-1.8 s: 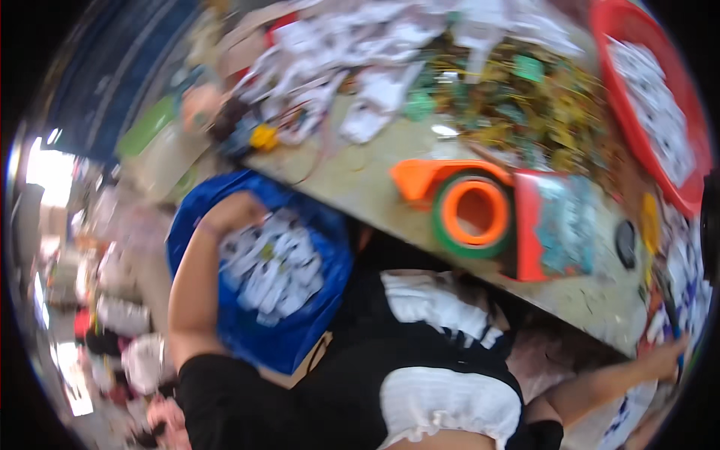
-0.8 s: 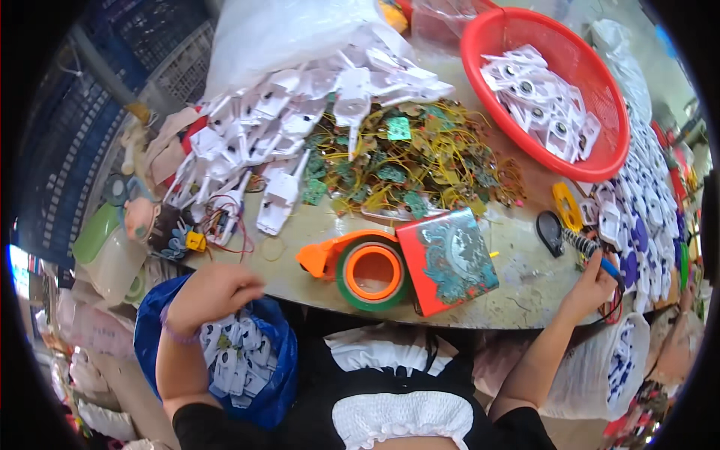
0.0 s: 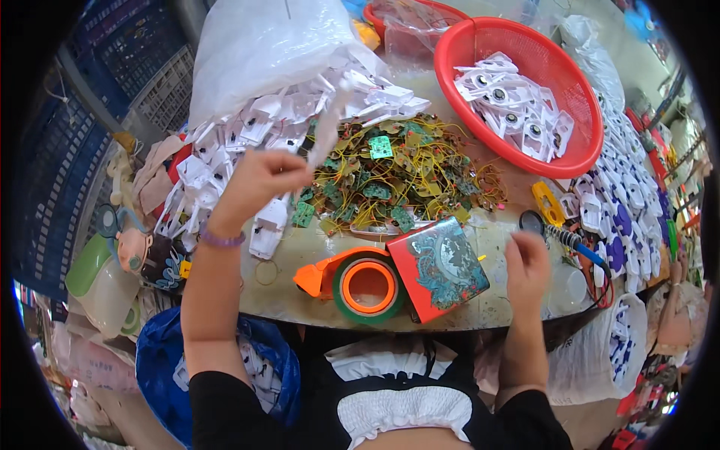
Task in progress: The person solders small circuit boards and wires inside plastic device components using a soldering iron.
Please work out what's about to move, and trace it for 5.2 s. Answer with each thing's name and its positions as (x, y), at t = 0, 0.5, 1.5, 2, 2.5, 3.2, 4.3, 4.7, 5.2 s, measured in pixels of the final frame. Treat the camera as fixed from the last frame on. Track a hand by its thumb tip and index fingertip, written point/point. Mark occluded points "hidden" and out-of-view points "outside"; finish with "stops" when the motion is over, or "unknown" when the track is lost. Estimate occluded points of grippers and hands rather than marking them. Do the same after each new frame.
white plastic back casing with antenna: (326, 133) (368, 293) (381, 331) stops
green circuit board with yellow wires: hidden (453, 203) (459, 201) (449, 263) (447, 264) (430, 271) (415, 274) stops
left hand: (307, 180)/(306, 175) (347, 249)/(363, 240) (446, 203)/(453, 181) (403, 302)/(402, 282) (406, 279)/(402, 273) (403, 297)/(413, 285) (398, 296)/(406, 286) (401, 296)/(406, 285) (397, 300)/(402, 293)
right hand: (510, 243)/(510, 236) (450, 208)/(452, 200) (467, 217)/(480, 199) (461, 261)/(470, 246) (425, 283)/(433, 275) (438, 275)/(441, 250) (449, 308)/(456, 294) (423, 329)/(425, 319) (513, 300)/(520, 300)

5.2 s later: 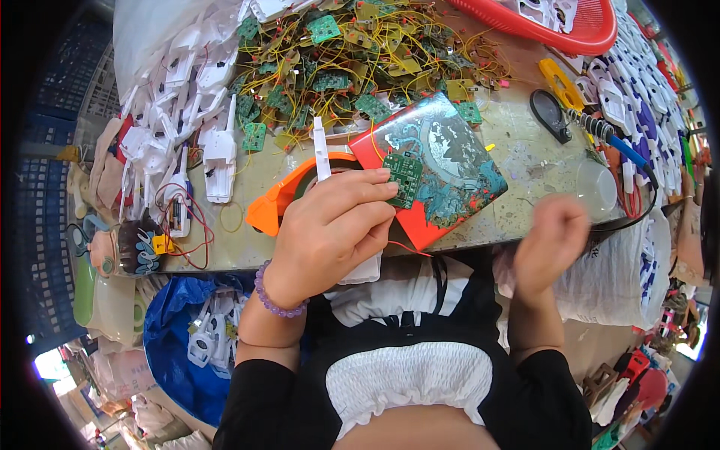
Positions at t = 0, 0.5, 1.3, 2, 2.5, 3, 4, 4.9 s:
blue-handled soldering iron: (612, 137) (625, 144) (514, 271) (507, 279) (521, 277) (478, 132) (420, 126) (451, 121)
right hand: (539, 205)/(548, 205) (656, 157)/(646, 160) (572, 345)/(579, 303) (546, 362)/(563, 319) (564, 361)/(575, 318) (479, 222)/(490, 188) (423, 182)/(424, 163) (455, 178)/(457, 128)

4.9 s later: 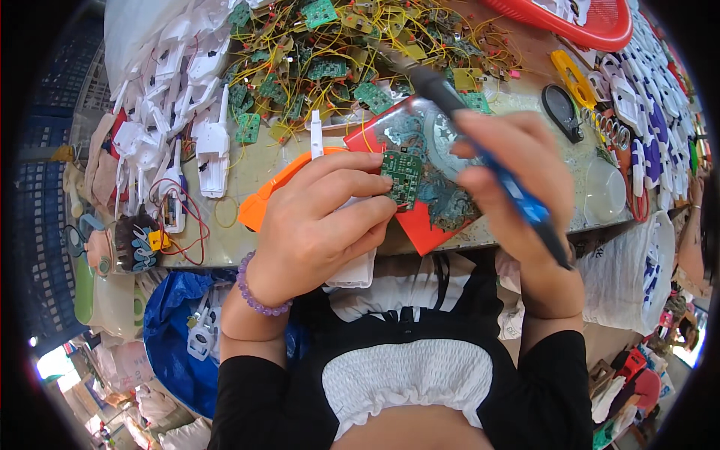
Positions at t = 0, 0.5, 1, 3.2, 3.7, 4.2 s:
blue-handled soldering iron: (464, 118) (542, 248) (527, 261) (524, 256) (585, 224) (591, 233)
right hand: (465, 183)/(470, 126) (624, 325)/(613, 280) (603, 324)/(588, 288) (609, 291)/(585, 270) (644, 289)/(625, 254) (643, 288)/(627, 257)

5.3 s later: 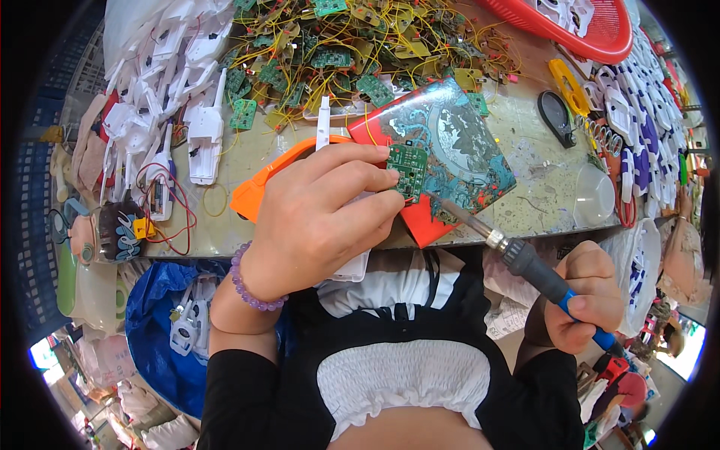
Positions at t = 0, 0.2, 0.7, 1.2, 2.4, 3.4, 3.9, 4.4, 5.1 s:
blue-handled soldering iron: (531, 267) (593, 221) (655, 197) (628, 162) stops
green circuit board with yellow wires: (406, 172) (410, 171) (402, 179) (406, 165) (301, 183) hidden hidden hidden hidden
white front casing with speaker: hidden hidden hidden hidden hidden hidden hidden outside (469, 184)
left hand: (379, 209)/(394, 197) (383, 208)/(393, 194) (377, 225)/(396, 175) (434, 182)/(399, 128) (292, 201)/(292, 133) (314, 174)/(318, 150) (290, 170)/(288, 159) (289, 165)/(285, 152) (357, 171)/(360, 164)
right hand: (578, 347)/(574, 304) (629, 303)/(627, 262) (679, 217)/(673, 213) (581, 179)/(600, 174) (374, 259)/(347, 256) (325, 151)/(295, 133) outside unknown

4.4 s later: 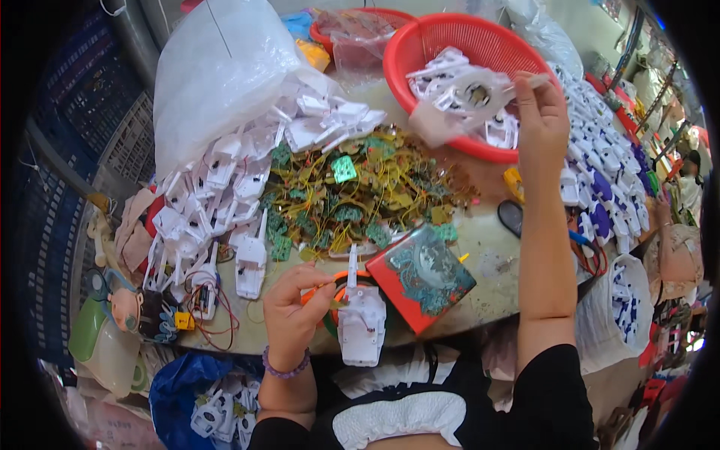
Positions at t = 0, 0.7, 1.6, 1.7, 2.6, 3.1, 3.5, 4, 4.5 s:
blue-handled soldering iron: (578, 237) (578, 237) (578, 237) (578, 237) (620, 281) (513, 314) (509, 313) (506, 307) (461, 225)
white front casing with speaker: (467, 103) (446, 288) (418, 267) stops
left hand: (330, 286)/(328, 278) (374, 289)/(376, 285) (409, 299)/(411, 294) stops
right hand: (521, 79)/(514, 75) (400, 260)/(389, 241) (503, 303)/(508, 293) (523, 292)/(532, 281) (650, 305)/(642, 293) (575, 338)/(558, 320) (570, 340)/(554, 320) (572, 319)/(552, 311) (466, 269)/(467, 248)

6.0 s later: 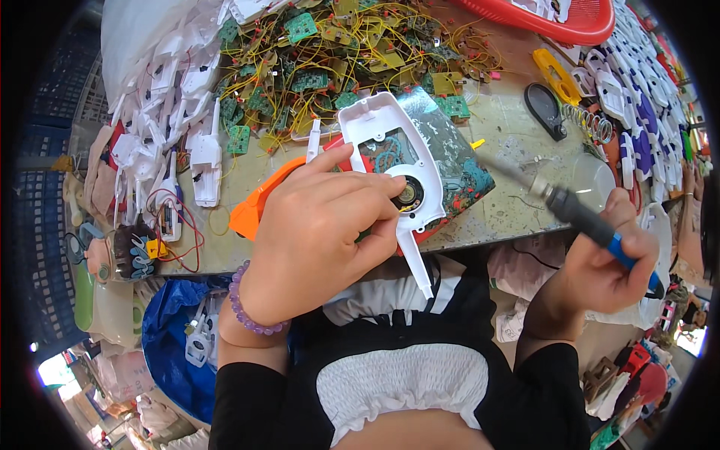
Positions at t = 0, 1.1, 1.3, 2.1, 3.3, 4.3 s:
blue-handled soldering iron: (579, 215) (547, 245) (597, 227) (584, 208) (612, 136) (612, 134)
white plastic back casing with antenna: (314, 141) (314, 141) (314, 141) (302, 273) (202, 373) hidden
white front casing with speaker: (394, 164) (399, 163) (399, 164) (323, 223) (184, 361) hidden
white plastic back casing with antenna: (206, 168) (206, 168) (206, 168) (206, 168) (206, 168) (226, 173)
left hand: (383, 218)/(385, 214) (386, 217)/(387, 215) (388, 220)/(392, 215) (269, 141)/(275, 109) (182, 317)/(187, 304) (233, 161)/(211, 143)
right hand: (650, 266)/(626, 243) (637, 260)/(605, 256) (649, 258)/(630, 250) (635, 246)/(618, 229) (602, 153)/(606, 148) (569, 206)/(578, 189)

